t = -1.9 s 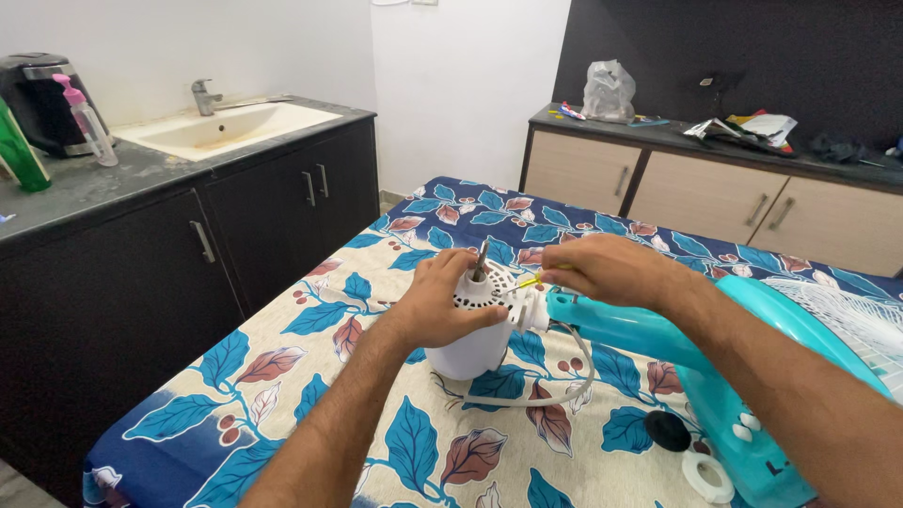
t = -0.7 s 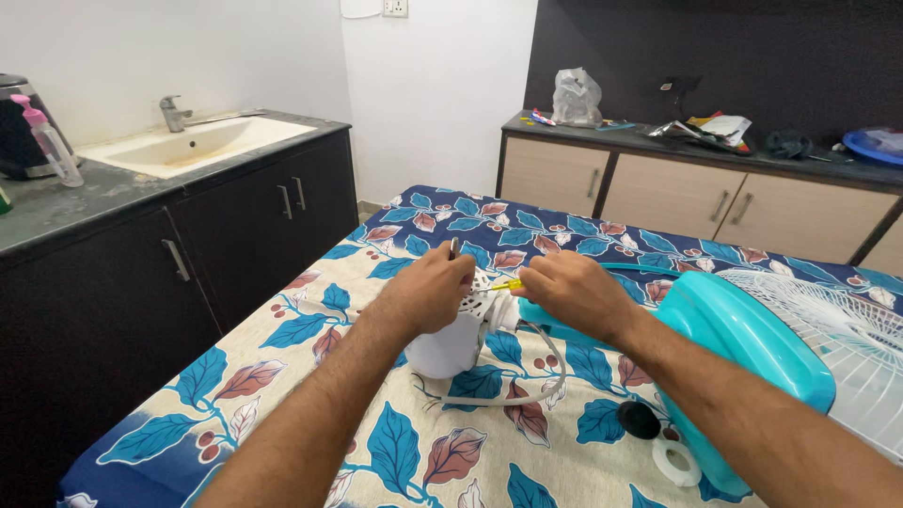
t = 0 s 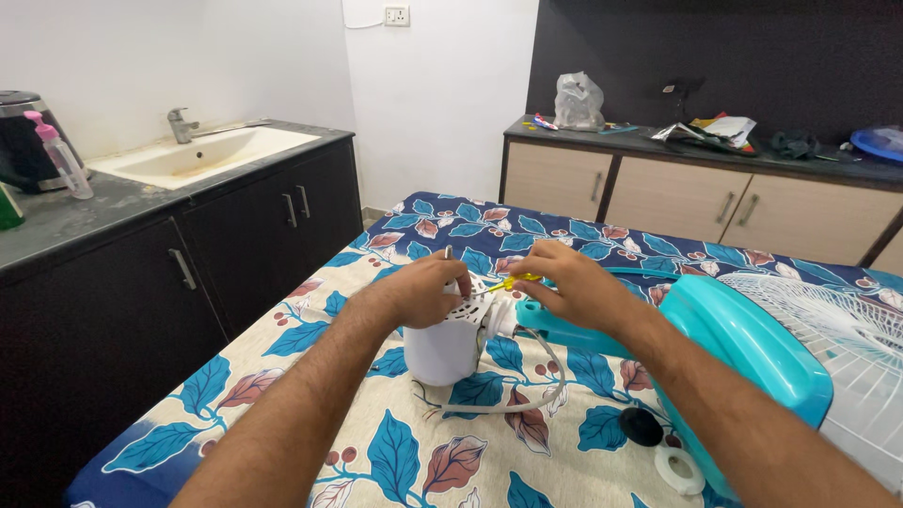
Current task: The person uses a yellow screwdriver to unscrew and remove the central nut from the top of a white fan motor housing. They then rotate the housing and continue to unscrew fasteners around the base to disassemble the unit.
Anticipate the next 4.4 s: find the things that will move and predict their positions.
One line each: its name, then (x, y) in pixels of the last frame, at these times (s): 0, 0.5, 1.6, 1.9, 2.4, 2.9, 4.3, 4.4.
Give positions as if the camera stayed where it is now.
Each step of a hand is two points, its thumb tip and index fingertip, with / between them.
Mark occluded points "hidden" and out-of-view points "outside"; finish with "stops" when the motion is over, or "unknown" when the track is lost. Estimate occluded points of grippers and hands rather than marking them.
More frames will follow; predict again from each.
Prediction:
yellow screwdriver: (514, 281) (490, 269) (562, 257) (556, 349) (541, 277) (539, 264) (447, 249) (447, 250)
table fan with white motor housing and teal base: (449, 339) (449, 336) (448, 330) (448, 335) (469, 340) (438, 331) stops
left hand: (451, 304)/(467, 299) (455, 300)/(468, 293) (455, 283)/(455, 270) (458, 278)/(466, 266) (486, 296)/(482, 284) (464, 326)/(418, 256) (468, 343)/(416, 284) (468, 344)/(415, 285)
right hand: (515, 291)/(506, 275) (496, 275)/(498, 263) (571, 264)/(568, 276) (546, 352)/(537, 363) (532, 276)/(514, 291) (524, 265)/(525, 288) (437, 251)/(444, 246) (438, 254)/(446, 249)

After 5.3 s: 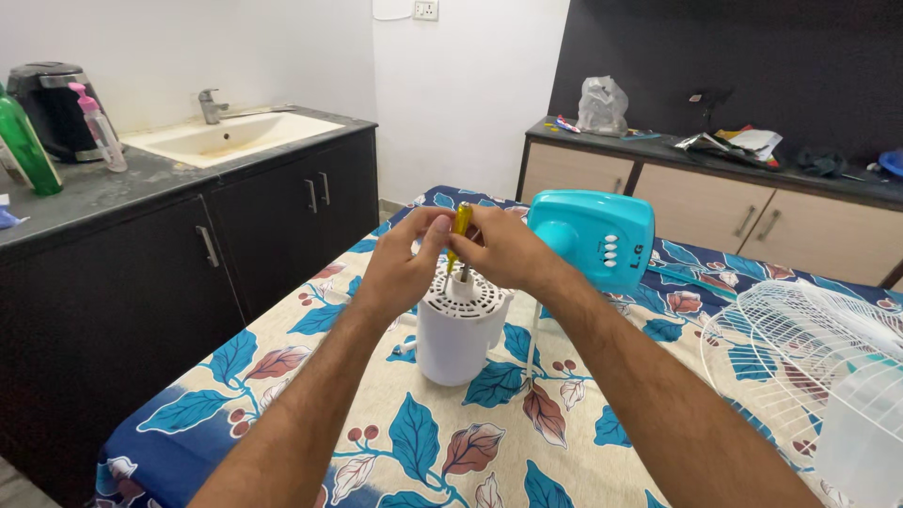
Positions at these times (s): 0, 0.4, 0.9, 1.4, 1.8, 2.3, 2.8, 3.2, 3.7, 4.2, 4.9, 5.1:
yellow screwdriver: (457, 237) (450, 245) (454, 238) (458, 227) (461, 230) (456, 226) (472, 243) (499, 276) (529, 289) (524, 292) (521, 294) (506, 301)
table fan with white motor housing and teal base: (460, 330) (460, 330) (460, 330) (460, 330) (460, 330) (460, 330) (470, 327) (483, 333) (491, 327) stops
left hand: (446, 223)/(454, 215) (462, 214)/(464, 204) (458, 213)/(467, 204) (480, 216)/(458, 212) (464, 223)/(467, 209) (469, 221)/(458, 210) (489, 346)/(460, 281) (507, 377)/(470, 284) (508, 376)/(475, 288) stops
right hand: (448, 241)/(455, 239) (449, 252)/(453, 248) (446, 253)/(449, 250) (455, 263)/(451, 250) (450, 261)/(447, 257) (452, 261)/(447, 260) (464, 268)/(468, 257) (487, 298)/(486, 288) (510, 313)/(531, 305) (520, 313)/(507, 299) (501, 312)/(524, 299) (495, 293)/(516, 297)

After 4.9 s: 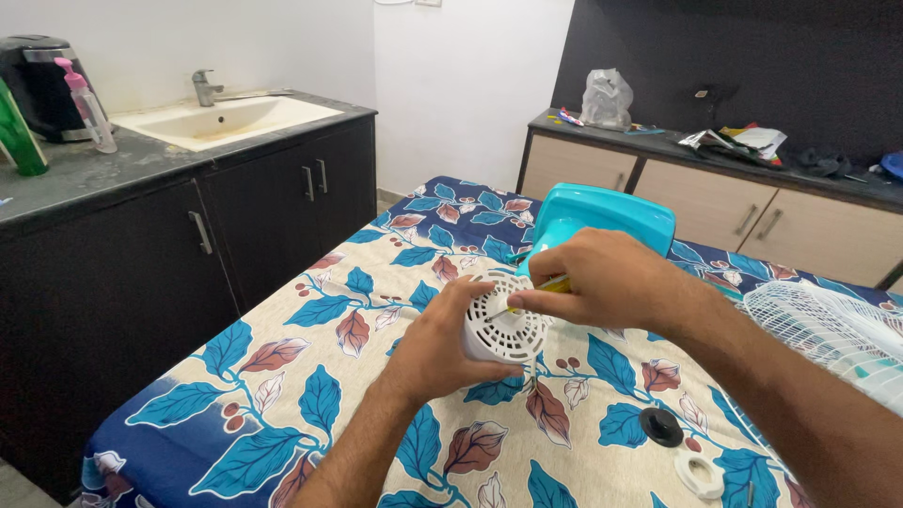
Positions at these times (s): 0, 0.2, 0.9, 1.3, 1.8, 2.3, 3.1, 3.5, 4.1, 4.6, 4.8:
yellow screwdriver: (536, 294) (520, 300) (515, 296) (513, 305) (516, 305) (514, 308) stops
right hand: (516, 312)/(538, 298) (510, 292)/(530, 296) (527, 309)/(522, 279) (515, 315)/(549, 298) (523, 318)/(559, 299) (522, 318)/(549, 293) (518, 310)/(495, 285) (516, 318)/(520, 285) (519, 309)/(532, 283) (523, 296)/(492, 278) (521, 321)/(495, 288)

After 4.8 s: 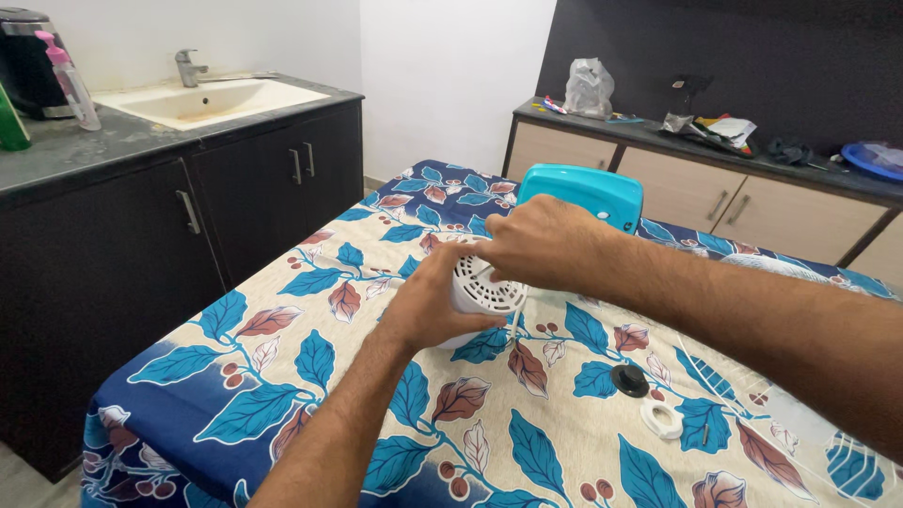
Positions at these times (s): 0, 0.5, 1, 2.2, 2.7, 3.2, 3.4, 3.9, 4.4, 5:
yellow screwdriver: (491, 267) (492, 265) (495, 261) (497, 266) (498, 269) (498, 266) (497, 264) (498, 268) (496, 265) (520, 249)
left hand: (500, 328)/(474, 251) (499, 331)/(476, 253) (499, 332)/(475, 255) (501, 332)/(478, 253) (501, 332)/(479, 254) (502, 333)/(479, 253) (502, 333)/(480, 254) (500, 333)/(479, 254) (500, 331)/(475, 253) (471, 272)/(471, 265)
right hand: (502, 281)/(478, 252) (512, 260)/(496, 250) (505, 261)/(496, 241) (505, 263)/(498, 244) (504, 267)/(465, 248) (511, 267)/(485, 247) (506, 262)/(487, 241) (508, 265)/(469, 251) (502, 269)/(478, 244) (490, 245)/(492, 247)

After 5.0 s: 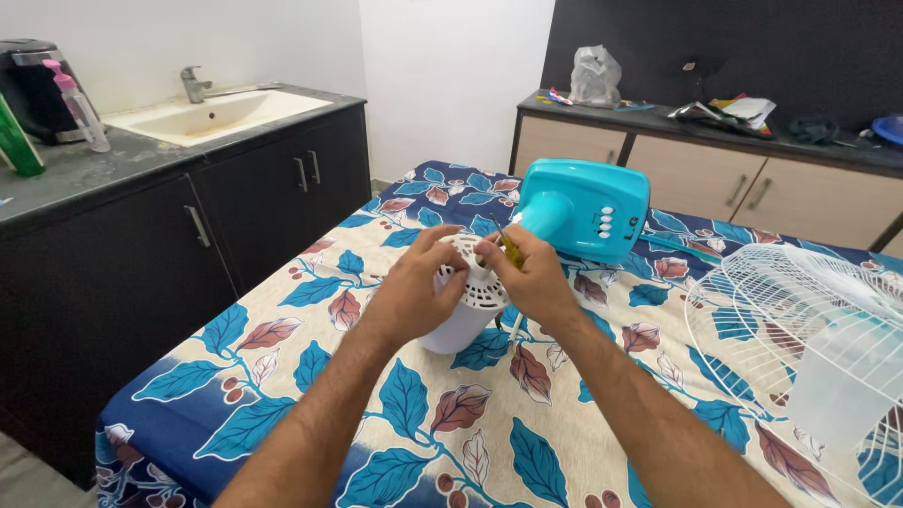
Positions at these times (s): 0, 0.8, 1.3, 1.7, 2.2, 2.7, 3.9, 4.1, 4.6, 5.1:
yellow screwdriver: (511, 250) (494, 249) (492, 247) (490, 245) (489, 244) (491, 241) (560, 277) (596, 215) (539, 171) (470, 198)
table fan with white motor housing and teal base: (466, 299) (454, 296) stops
left hand: (462, 277)/(462, 269) (455, 265)/(448, 262) (455, 267)/(453, 262) (453, 264)/(451, 260) (455, 267)/(441, 262) (455, 239)/(446, 239) (460, 269)/(437, 243) (464, 270)/(436, 241) (485, 287)/(426, 228) (487, 291)/(426, 229)
right hand: (480, 247)/(483, 250) (472, 234)/(480, 251) (470, 232)/(478, 245) (468, 227)/(478, 240) (467, 228)/(475, 244) (468, 225)/(476, 223) (543, 283)/(562, 303) (588, 223)/(590, 205) (550, 171)/(551, 161) (468, 192)/(470, 193)

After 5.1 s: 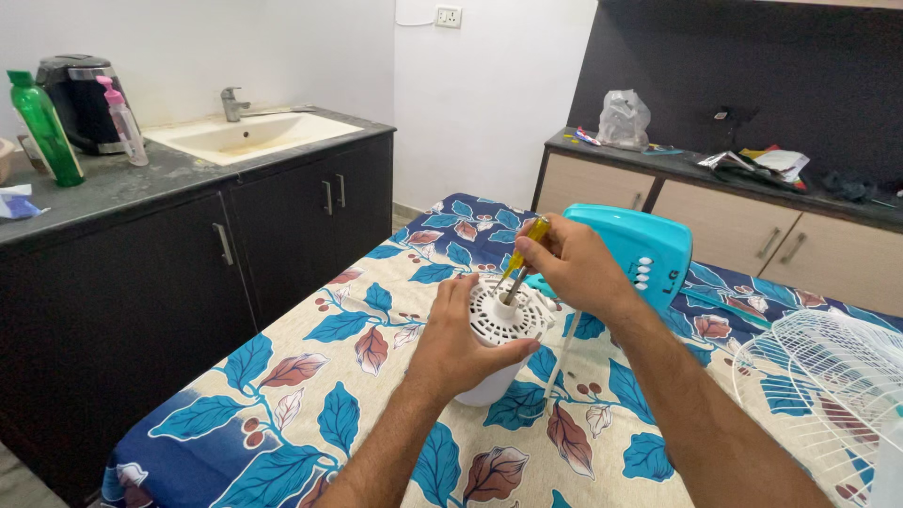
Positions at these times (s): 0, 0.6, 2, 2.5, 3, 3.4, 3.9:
yellow screwdriver: (522, 250) (523, 251) (495, 262) (496, 259) (503, 233) (499, 229) (497, 251)
left hand: (536, 351)/(473, 276) (535, 349)/(474, 278) (507, 218)/(508, 211) (496, 212)/(482, 210) (517, 215)/(506, 213) (518, 211)/(496, 210) (515, 210)/(507, 205)
right hand: (522, 244)/(521, 243) (521, 244)/(518, 241) (494, 236)/(489, 251) (490, 242)/(482, 261) (498, 245)/(491, 257) (500, 255)/(496, 267) (494, 247)/(485, 254)

